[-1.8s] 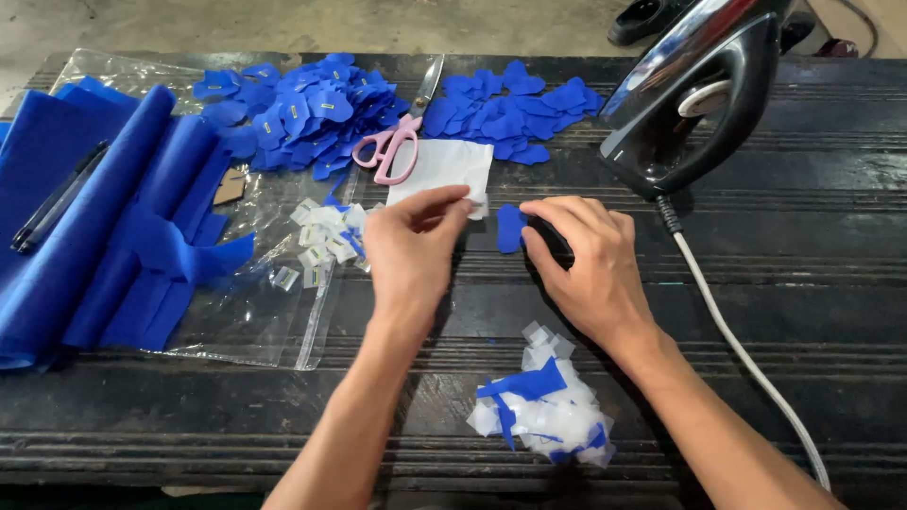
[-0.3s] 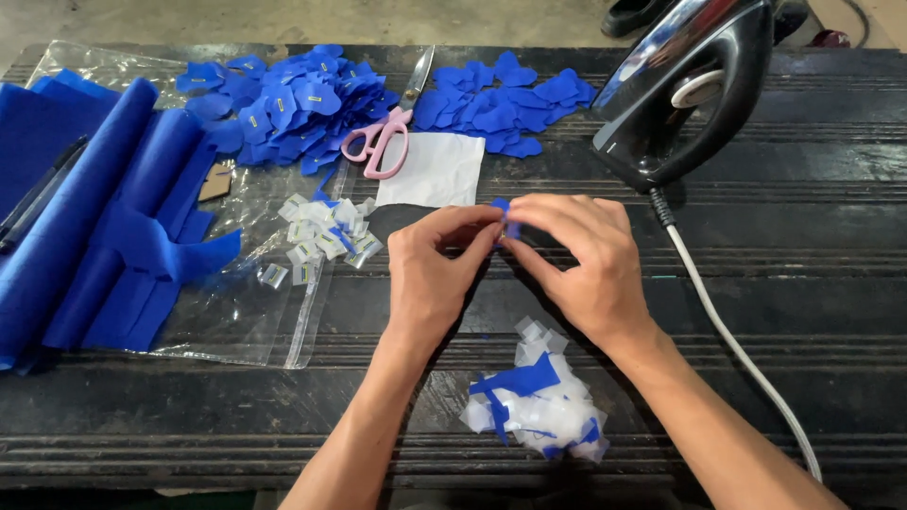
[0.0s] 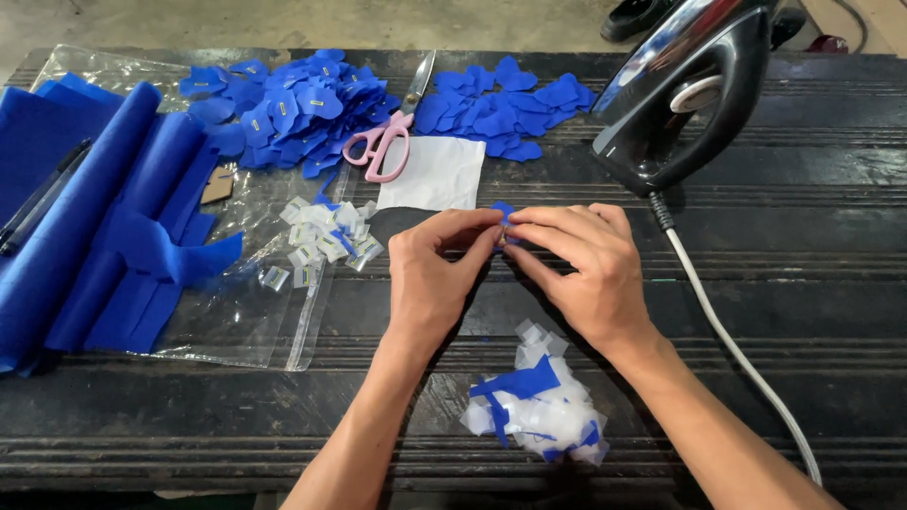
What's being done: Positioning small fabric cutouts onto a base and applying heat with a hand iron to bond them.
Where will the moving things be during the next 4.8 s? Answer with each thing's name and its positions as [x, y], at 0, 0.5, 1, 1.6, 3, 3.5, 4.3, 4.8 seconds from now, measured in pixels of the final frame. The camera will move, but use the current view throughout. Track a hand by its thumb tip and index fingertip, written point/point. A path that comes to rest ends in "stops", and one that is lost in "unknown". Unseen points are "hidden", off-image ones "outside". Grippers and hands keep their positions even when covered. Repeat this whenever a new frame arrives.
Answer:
small clear transfer label: [505, 229] [522, 215] [506, 223] stops
left hand: [496, 230]/[504, 215] [499, 224]/[489, 142] [501, 244]/[487, 148] [500, 245]/[485, 151] stops
right hand: [505, 239]/[509, 234] [521, 233]/[526, 189] [509, 234]/[510, 195] stops

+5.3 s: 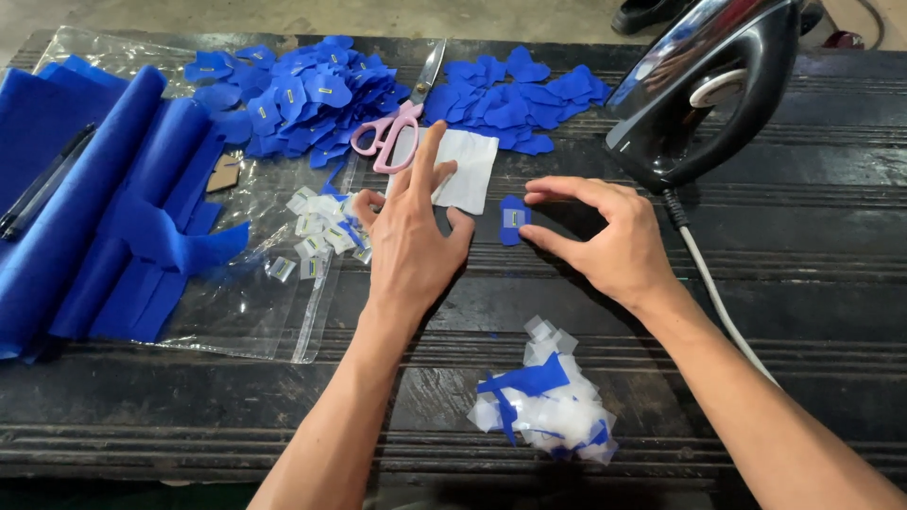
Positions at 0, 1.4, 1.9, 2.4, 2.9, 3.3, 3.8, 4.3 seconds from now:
black and chrome clothes iron: [706, 88] [706, 88] [706, 88] [706, 88] [706, 88] [707, 73] [624, 132] [647, 236]
white square pressing cloth: [456, 166] [495, 190] [512, 209] [519, 220] [517, 222] [518, 219] [520, 213] [510, 224]
left hand: [452, 219]/[436, 123] [499, 222]/[505, 214] [472, 209]/[468, 206] [480, 212]/[473, 211] stops
right hand: [520, 230]/[524, 186] [551, 194]/[528, 176] [569, 184]/[542, 194] [596, 172]/[573, 182] [714, 123]/[764, 150] [736, 90]/[737, 95] [643, 81]/[660, 116] [601, 183]/[676, 159]

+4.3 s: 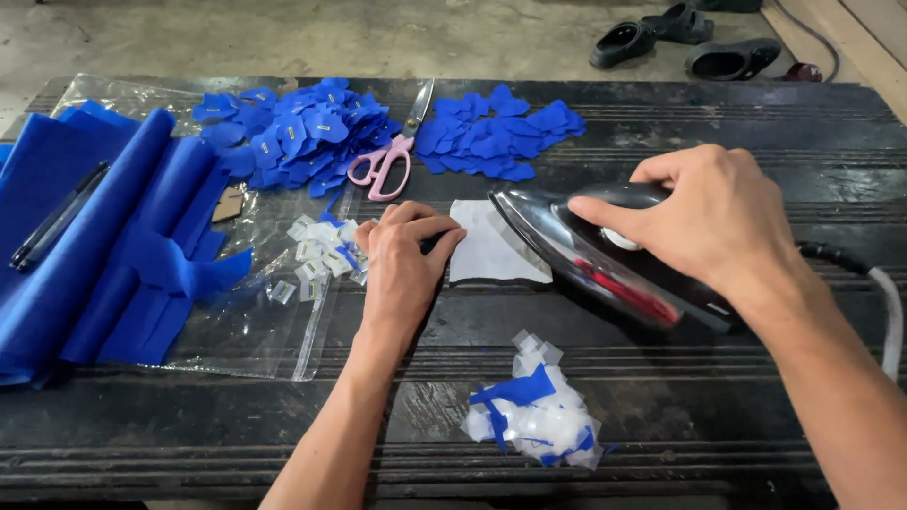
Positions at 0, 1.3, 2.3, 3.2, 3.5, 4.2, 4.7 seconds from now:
black and chrome clothes iron: [616, 252] [609, 267] [612, 261] [614, 265] [664, 202] [667, 116] [667, 116]
right hand: [573, 206]/[640, 184] [571, 235]/[627, 210] [574, 233]/[629, 206] [578, 243]/[630, 212] [631, 136]/[691, 127] [715, 104]/[704, 128] [716, 104]/[703, 124]

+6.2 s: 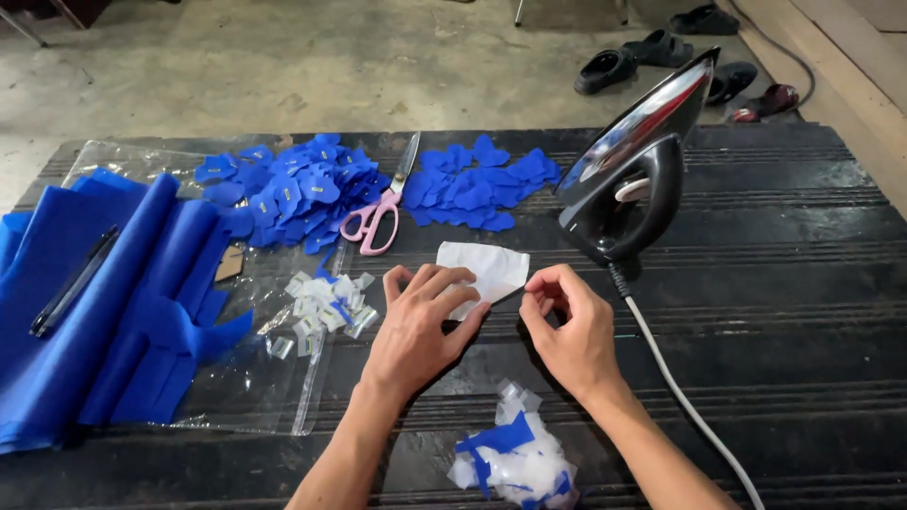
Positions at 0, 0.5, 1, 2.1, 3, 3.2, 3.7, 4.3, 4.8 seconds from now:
white square pressing cloth: [485, 272] [476, 279] [464, 270] [426, 257] stops
small clear transfer label: hidden hidden [482, 295] [482, 295] [486, 300] [485, 300] [485, 300] [484, 300] [504, 361]
left hand: [485, 308]/[477, 306] [469, 295]/[471, 298] [456, 285]/[456, 285] [445, 289]/[425, 281] [479, 318]/[477, 289] stops
right hand: [529, 295]/[529, 292] [522, 312]/[516, 307] [507, 319]/[491, 313] [508, 316]/[493, 313] [491, 302]/[491, 289] [490, 303]/[491, 287] [489, 300]/[488, 283] [490, 302]/[488, 287] [505, 356]/[517, 351]

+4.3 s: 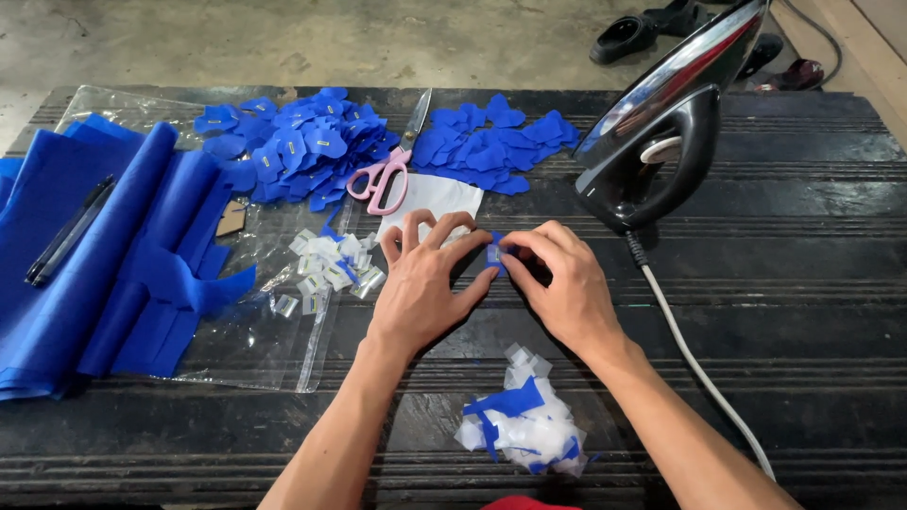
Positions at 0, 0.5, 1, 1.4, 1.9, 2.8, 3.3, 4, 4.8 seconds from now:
small clear transfer label: [496, 255] [516, 317] [517, 334] stops
left hand: [491, 275]/[488, 244] [490, 274]/[488, 246] [489, 269]/[485, 251] [490, 271]/[488, 246] [495, 263]/[493, 216] [496, 264]/[488, 236] [308, 124]/[307, 134] [479, 239]/[480, 230] [464, 253]/[488, 228]
right hand: [502, 257]/[501, 242] [517, 311]/[530, 307] [503, 262]/[503, 219] [495, 259]/[502, 218] [501, 249]/[516, 211] [501, 258]/[520, 213] [515, 248]/[523, 218] [507, 250]/[503, 228] [530, 259]/[511, 247]

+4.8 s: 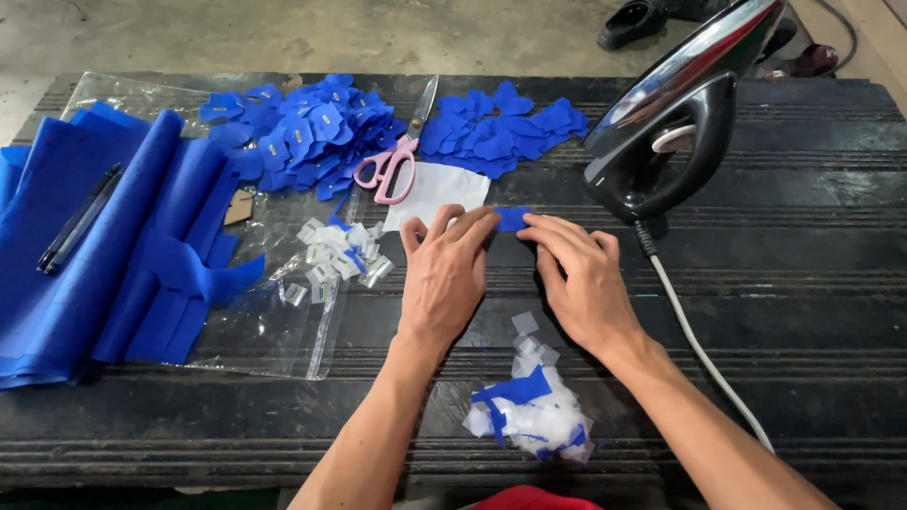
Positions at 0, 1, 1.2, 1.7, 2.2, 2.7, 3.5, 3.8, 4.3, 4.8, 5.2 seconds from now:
blue fabric cutout: [512, 218] [501, 253] [500, 255] [503, 268] [503, 268] [503, 268] [503, 268] [503, 268] [500, 255] stops
small clear transfer label: hidden hidden hidden hidden hidden [490, 223] [513, 229] [514, 232] [501, 249] stops
left hand: [473, 243]/[497, 218] [484, 250]/[499, 261] [485, 252]/[500, 263] [394, 256]/[397, 246] [397, 264]/[387, 264] [503, 229]/[486, 212] [503, 230]/[509, 220] [502, 233]/[509, 222] [489, 268]/[487, 227] [487, 270]/[490, 234] [489, 264]/[487, 235]
right hand: [538, 250]/[519, 237] [531, 257]/[507, 249] [530, 257]/[506, 250] [527, 250]/[517, 233] [525, 252]/[517, 232] [508, 261]/[519, 230] [511, 240]/[522, 226] [508, 242]/[518, 226] [502, 257]/[507, 237] stops

